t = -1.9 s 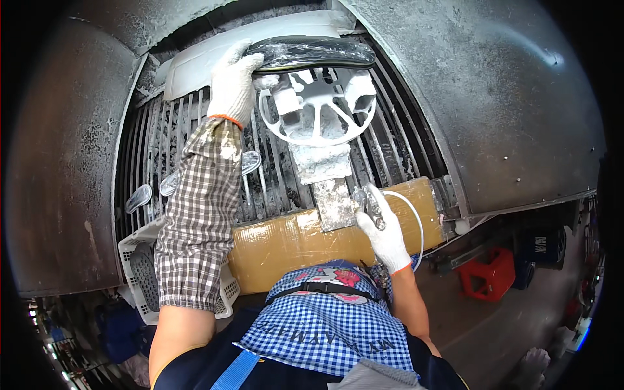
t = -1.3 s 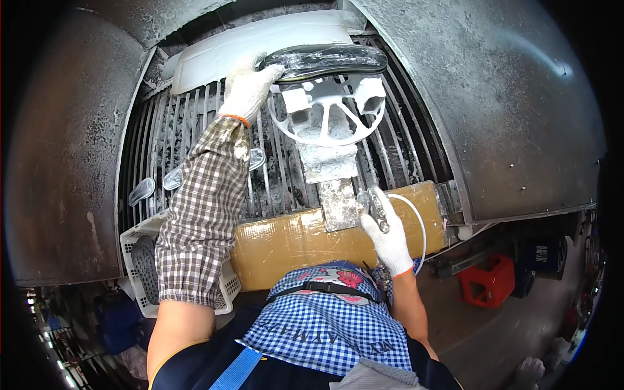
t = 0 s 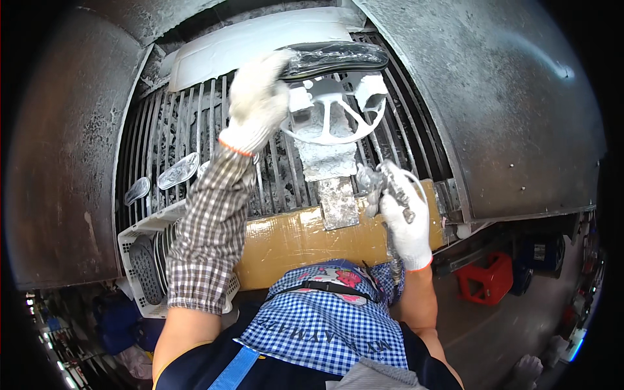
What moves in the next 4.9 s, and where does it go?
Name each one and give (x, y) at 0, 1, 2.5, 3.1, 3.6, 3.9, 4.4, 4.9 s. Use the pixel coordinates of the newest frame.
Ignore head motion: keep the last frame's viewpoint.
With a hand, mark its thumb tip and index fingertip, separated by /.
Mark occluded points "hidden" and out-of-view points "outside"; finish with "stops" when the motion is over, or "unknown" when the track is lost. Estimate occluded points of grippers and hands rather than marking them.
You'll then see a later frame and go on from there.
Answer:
black shoe sole with plastic film: (330, 58) (316, 59) (323, 59) (328, 58) (332, 64) (331, 62) (338, 65) (342, 72)
paint spray gun with hose: (385, 187) (379, 113) (438, 121) (439, 127) (448, 151) (445, 150) (439, 149) (421, 146)
left hand: (274, 80)/(290, 51) (308, 152)/(315, 139) (303, 152)/(312, 138) (282, 147)/(290, 130) (291, 149)/(299, 136) (301, 147)/(311, 133) (269, 135)/(284, 125) (251, 120)/(267, 120)
right hand: (381, 198)/(385, 166) (386, 118)/(386, 93) (445, 125)/(451, 101) (452, 127)/(453, 105) (466, 159)/(463, 130) (464, 161)/(459, 131) (454, 157)/(447, 125) (429, 150)/(427, 121)

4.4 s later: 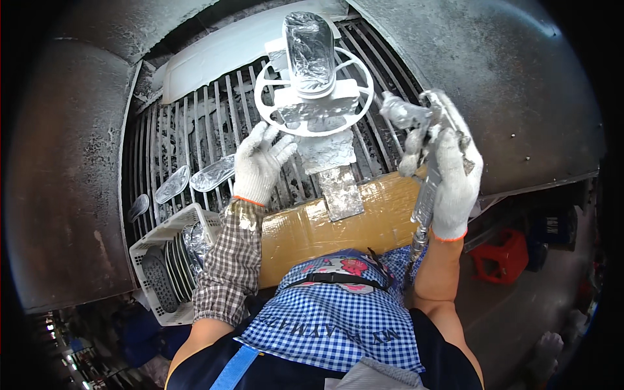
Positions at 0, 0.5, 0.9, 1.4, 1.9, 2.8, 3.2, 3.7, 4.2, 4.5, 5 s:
black shoe sole with plastic film: (310, 53) (316, 59) (313, 59) (300, 52) (303, 49) (315, 53) (312, 54) (310, 50) (312, 57) (307, 57) (298, 55)
paint spray gun with hose: (424, 122) (406, 121) (418, 111) (371, 103) (395, 92) (440, 107) (427, 127) (451, 113) (437, 133) (416, 135) (406, 104)
left hand: (257, 133)/(272, 121) (238, 121)/(254, 119) (233, 115)/(246, 114) (280, 147)/(288, 137) (274, 143)/(288, 127) (249, 131)/(259, 122) (274, 143)/(284, 135) (280, 136)/(295, 124) (255, 134)/(265, 128) (253, 140)/(261, 135) (279, 148)/(290, 140)
right hand: (441, 127)/(430, 95) (414, 124)/(409, 95) (431, 111)/(423, 84) (386, 108)/(380, 80) (409, 93)/(403, 68) (457, 106)/(451, 81) (440, 135)/(433, 101) (468, 123)/(460, 92) (458, 144)/(443, 112) (439, 140)/(425, 108) (422, 108)/(414, 81)

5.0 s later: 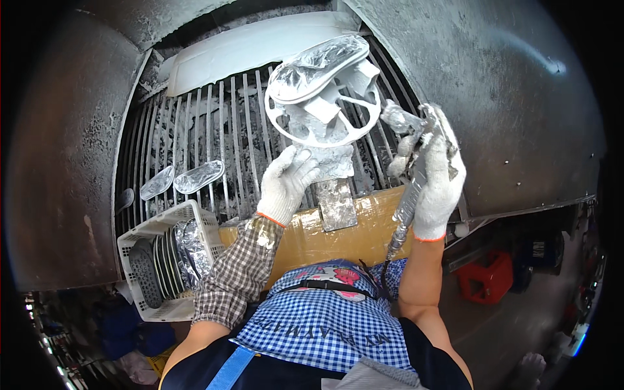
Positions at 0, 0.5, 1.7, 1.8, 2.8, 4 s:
black shoe sole with plastic film: (318, 67) (321, 63) (279, 57) (268, 60) (253, 156) (240, 153)
black shoe sole with plastic film: hidden hidden (194, 255) (194, 255) (194, 255) (209, 261)
paint spray gun with hose: (419, 132) (442, 158) (399, 204) (397, 206) (377, 210) (367, 209)
left hand: (287, 156)/(297, 149) (282, 145)/(297, 131) (314, 70)/(310, 65) (300, 74)/(295, 68) (254, 157)/(258, 153) (204, 227)/(191, 218)
right hand: (434, 137)/(428, 111) (460, 161)/(455, 137) (387, 221)/(404, 185) (385, 223)/(402, 186) (368, 220)/(378, 190) (364, 219)/(370, 189)

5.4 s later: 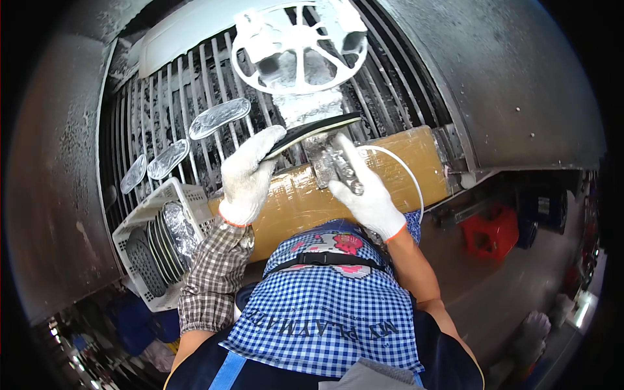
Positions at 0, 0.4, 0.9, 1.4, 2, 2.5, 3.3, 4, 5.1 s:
black shoe sole with plastic film: (307, 132) (323, 131) (317, 109) outside outside outside outside outside outside
paint spray gun with hose: (341, 168) (337, 167) (378, 153) (384, 158) (385, 158) (386, 160) (314, 51) (361, 45) (411, 45)
white spoked turntable wheel: (299, 41) (299, 41) (299, 41) (299, 41) (299, 41) (299, 41) (287, 45) (294, 42) (297, 38)
left hand: (271, 159)/(278, 133) (271, 163)/(291, 135) (259, 130)/(251, 100) (212, 7)/outside (229, 4)/outside (228, 12)/(213, 5) (290, 108)/(294, 92) (293, 107)/(300, 89) (283, 106)/(290, 89)
right hand: (335, 183)/(342, 138) (330, 183)/(338, 129) (369, 163)/(386, 126) (374, 171)/(388, 135) (375, 171)/(388, 136) (374, 169)/(387, 139) (317, 74)/(322, 16) (368, 53)/(369, 22) (418, 48)/(419, 21)

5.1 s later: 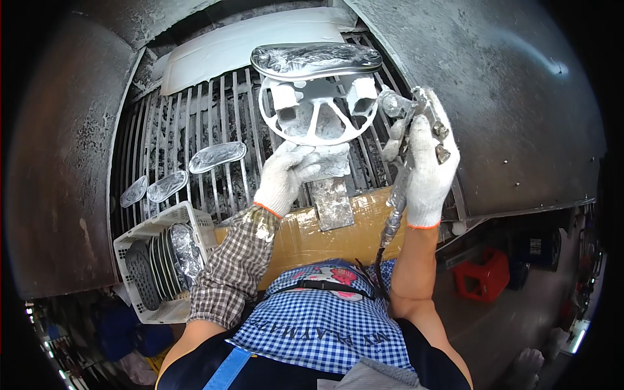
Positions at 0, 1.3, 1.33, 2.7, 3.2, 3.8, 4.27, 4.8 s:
black shoe sole with plastic film: (316, 59) (329, 60) (330, 59) (329, 71) (329, 68) stops
paint spray gun with hose: (411, 114) (433, 143) (436, 143) (401, 134) (406, 128) (422, 112) (387, 116) (396, 121)
left hand: (300, 153)/(307, 137) (271, 143)/(279, 133) (277, 145)/(285, 135) (241, 123)/(255, 122) (250, 128)/(259, 126) (273, 144)/(288, 136) (269, 143)/(285, 133) (262, 141)/(277, 131)
right hand: (417, 118)/(420, 92) (446, 149)/(446, 121) (448, 150)/(449, 121) (408, 136)/(404, 108) (413, 130)/(411, 104) (427, 114)/(428, 92) (387, 121)/(389, 95) (402, 128)/(403, 101)

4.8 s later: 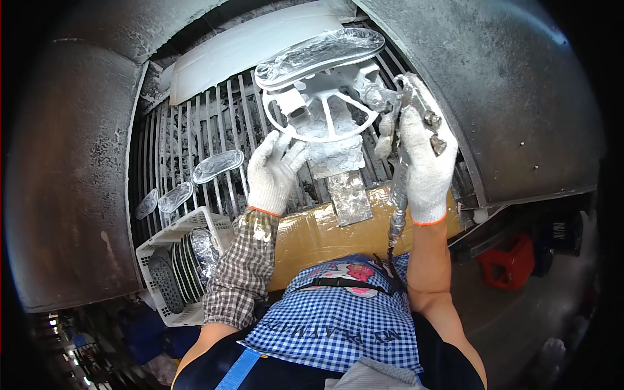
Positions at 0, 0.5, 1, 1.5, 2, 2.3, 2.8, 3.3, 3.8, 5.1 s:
paint spray gun with hose: (398, 107) (434, 109) (425, 110) (465, 111) (462, 137) (456, 136) (421, 128) (413, 112) (435, 123) (419, 175)
left hand: (268, 141)/(284, 130) (259, 137)/(271, 130) (284, 138)/(294, 134) (283, 140)/(298, 132) (259, 138)/(268, 135) (276, 140)/(287, 135) (284, 148)/(292, 144) (282, 150)/(291, 146) (291, 147)/(303, 139) (338, 61)/(328, 56)
right hand: (403, 113)/(403, 84) (444, 114)/(443, 86) (437, 120)/(437, 88) (477, 115)/(476, 87) (474, 148)/(471, 113) (470, 154)/(462, 116) (435, 140)/(427, 104) (425, 120)/(419, 90) (450, 125)/(447, 96) (426, 180)/(426, 157)

